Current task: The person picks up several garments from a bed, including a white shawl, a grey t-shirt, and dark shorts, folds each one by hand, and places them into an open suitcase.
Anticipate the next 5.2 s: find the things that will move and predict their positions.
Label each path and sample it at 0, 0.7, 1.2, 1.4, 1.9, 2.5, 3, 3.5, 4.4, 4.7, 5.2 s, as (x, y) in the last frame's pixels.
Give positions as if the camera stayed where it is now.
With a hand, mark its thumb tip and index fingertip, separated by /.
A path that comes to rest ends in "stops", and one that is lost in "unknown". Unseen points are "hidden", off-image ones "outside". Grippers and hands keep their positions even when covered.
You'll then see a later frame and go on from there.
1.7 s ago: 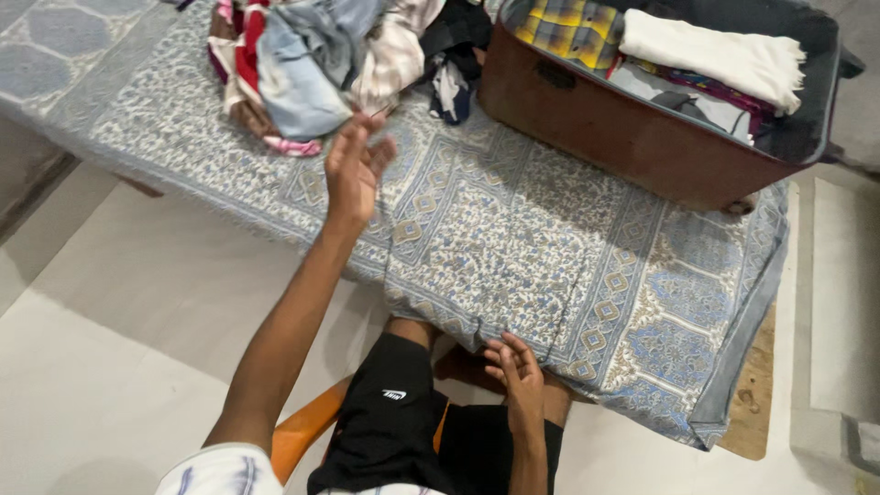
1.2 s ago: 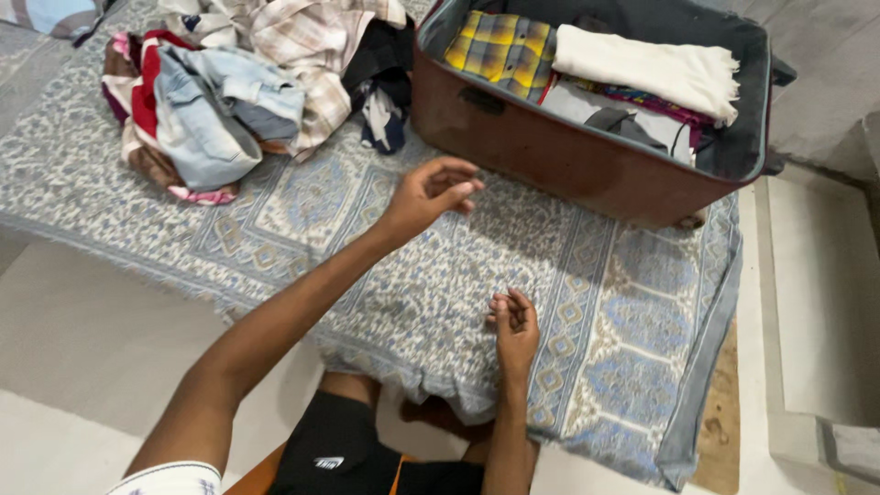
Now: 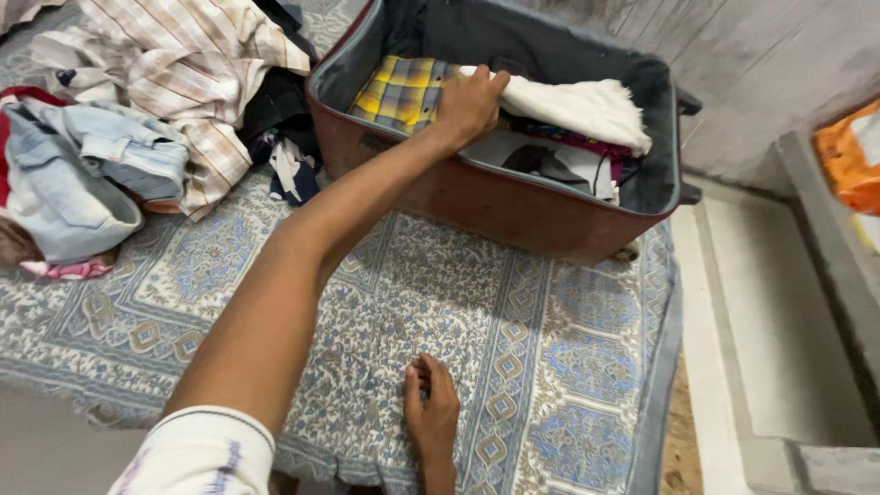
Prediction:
white fringed shawl: (567, 107) (315, 330) (266, 471) (292, 446) (293, 455) outside (326, 450) (333, 431) (321, 477) (285, 490) outside
left hand: (493, 98)/(501, 82) (301, 351)/(306, 320) outside/(247, 476) (249, 486)/(223, 447) (287, 474)/(285, 447) outside outside/(400, 463) (399, 468)/(393, 448) (292, 441)/(312, 434) (222, 470)/(245, 459) outside
right hand: (413, 370)/(422, 355) (404, 395)/(414, 376) (389, 433)/(400, 415) (375, 446)/(391, 424) (361, 466)/(377, 440) outside outside (419, 494)/(429, 467) (399, 466)/(455, 448) (377, 466)/(436, 449) (383, 470)/(386, 461)

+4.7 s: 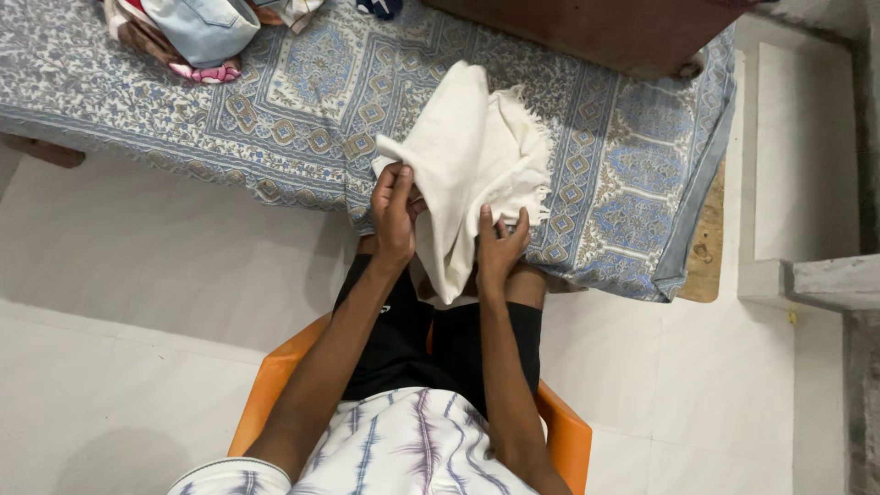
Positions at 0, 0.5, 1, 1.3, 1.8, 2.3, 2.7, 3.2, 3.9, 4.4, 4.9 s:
white fringed shawl: (465, 165) (438, 181) (401, 192) (411, 215) (487, 218) (520, 111) (489, 178) (500, 188) (497, 187) (504, 200) (497, 210)
left hand: (405, 171)/(416, 169) (342, 194)/(347, 191) (216, 230)/(211, 216) (135, 238)/(143, 228) (250, 84)/(264, 85) (309, 78)/(320, 74) (330, 216)/(336, 220) (334, 180)/(311, 162) (376, 151)/(371, 141) (391, 322)/(398, 314) (372, 325)/(370, 312)
right hand: (486, 211)/(525, 209) (486, 221)/(482, 223) (548, 187)/(544, 196) (659, 223)/(652, 230) (785, 193)/(770, 206) (755, 190)/(745, 190) (620, 286)/(617, 293) (625, 306)/(637, 308) (553, 277)/(555, 272) (495, 264)/(489, 261) (503, 276)/(500, 267)

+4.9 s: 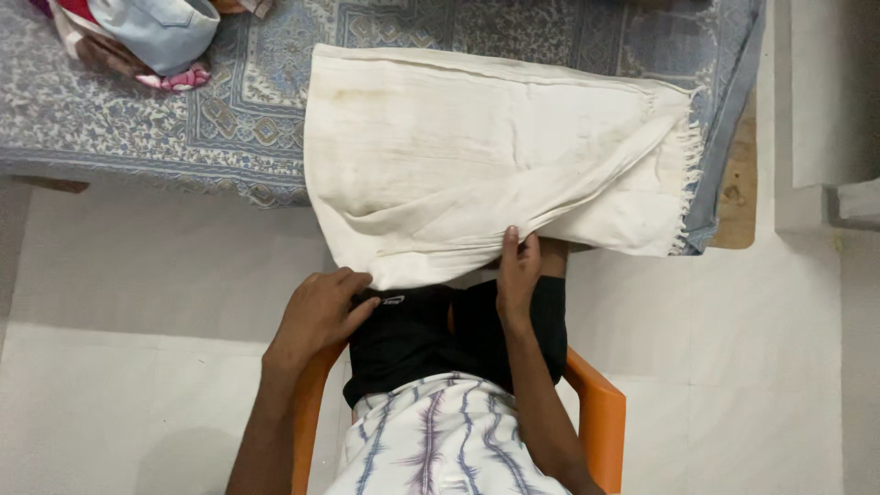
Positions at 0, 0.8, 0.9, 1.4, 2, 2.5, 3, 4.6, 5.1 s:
white fringed shawl: (495, 158) (489, 148) (495, 153) (495, 150) (495, 150) (506, 160) (471, 179) (615, 51) (466, 128)
left hand: (374, 298)/(370, 285) (502, 228)/(498, 222) (502, 223)/(499, 222) (512, 243)/(500, 237) (503, 227)/(497, 228) (372, 149)/(369, 140) (138, 127)/(133, 121) outside (527, 214)/(528, 201)
right hand: (510, 230)/(507, 219) (469, 259)/(469, 252) (495, 251)/(488, 243) (530, 237)/(542, 231) (559, 239)/(554, 233) (666, 241)/(653, 225) (802, 241)/(802, 226) outside (517, 212)/(556, 127)

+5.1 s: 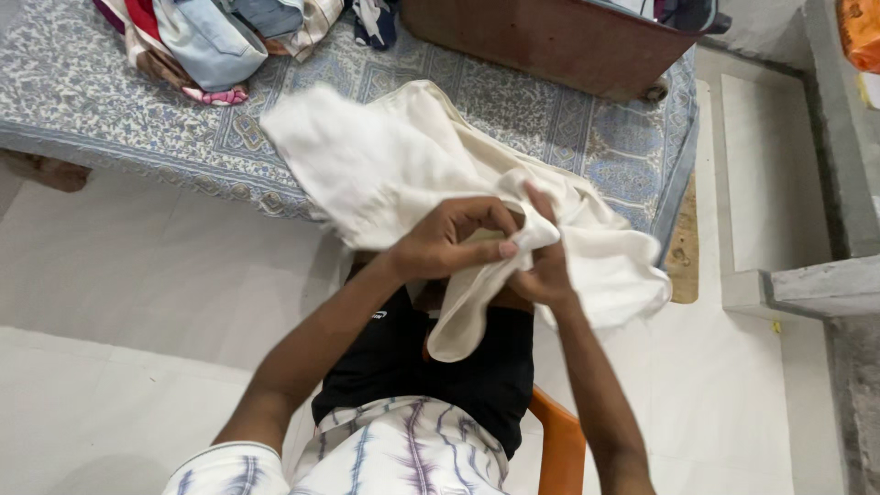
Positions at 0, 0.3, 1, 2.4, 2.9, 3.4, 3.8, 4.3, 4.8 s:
white fringed shawl: (461, 186) (471, 205) (467, 298) (499, 286) (488, 288) (446, 264) (385, 125) outside outside
left hand: (505, 254)/(507, 245) (445, 288)/(446, 236) (451, 325)/(446, 289) (443, 301)/(446, 280) (454, 299)/(457, 275) (396, 260)/(408, 247) (319, 125)/(338, 117) (365, 42)/(364, 24) outside
right hand: (498, 261)/(533, 195) (493, 239)/(507, 220) (461, 307)/(462, 276) (537, 277)/(525, 259) (505, 277)/(494, 264) (480, 283)/(472, 272) (456, 270)/(448, 263) (477, 229)/(478, 217) (491, 192)/(495, 187)

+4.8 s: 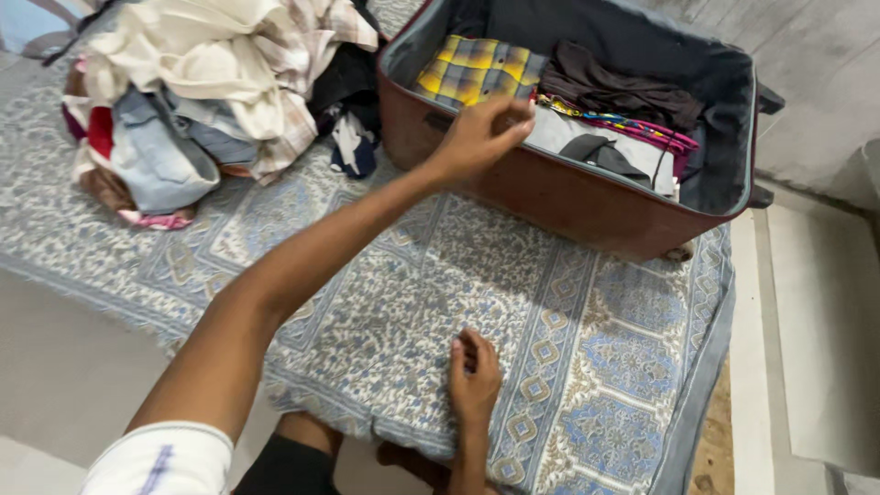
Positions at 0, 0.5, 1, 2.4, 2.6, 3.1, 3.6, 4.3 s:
grey collared t-shirt: (601, 151) (601, 151) (617, 145) (685, 137) (609, 254) outside outside outside
left hand: (526, 128)/(527, 115) (540, 135)/(524, 123) (541, 151)/(521, 124) (662, 7)/outside outside (363, 234)/(385, 216) (237, 423)/(247, 390) outside
right hand: (458, 344)/(466, 334) (457, 340)/(466, 328) (458, 339)/(466, 327) (466, 334)/(476, 323) (481, 343)/(520, 326) (450, 387)/(485, 370) outside/(424, 463) outside/(454, 478)

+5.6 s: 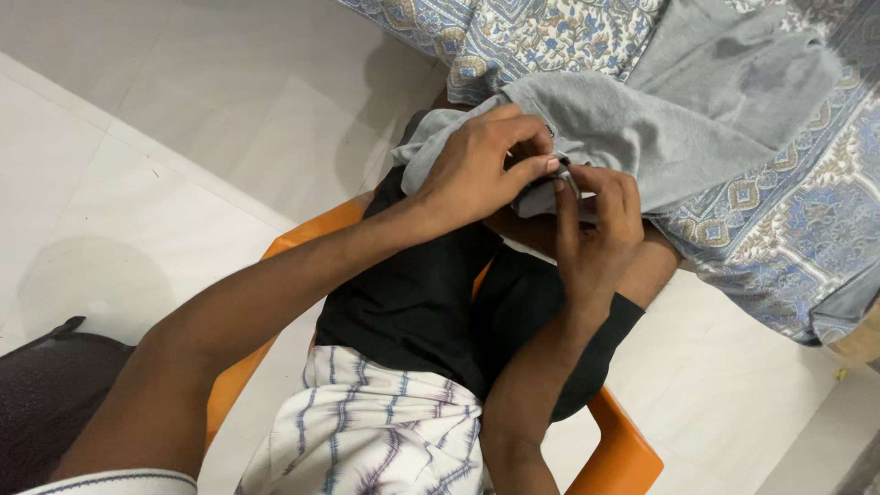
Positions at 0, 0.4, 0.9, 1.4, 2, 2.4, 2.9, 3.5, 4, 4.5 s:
left hand: (553, 164)/(541, 153) (552, 165)/(538, 156) (557, 171)/(545, 164) (552, 140)/(538, 141) (551, 173)/(550, 164) (555, 160)/(550, 156) (558, 165)/(551, 163) (556, 155)/(549, 147) (551, 169)/(544, 157) (546, 136)/(538, 125)
right hand: (561, 180)/(575, 164) (566, 175)/(579, 165) (552, 188)/(568, 161) (584, 188)/(595, 163) (545, 229)/(554, 200) (539, 195)/(575, 174) (553, 186)/(572, 165) (557, 185)/(573, 175) (540, 186)/(563, 166) (565, 178)/(581, 167)

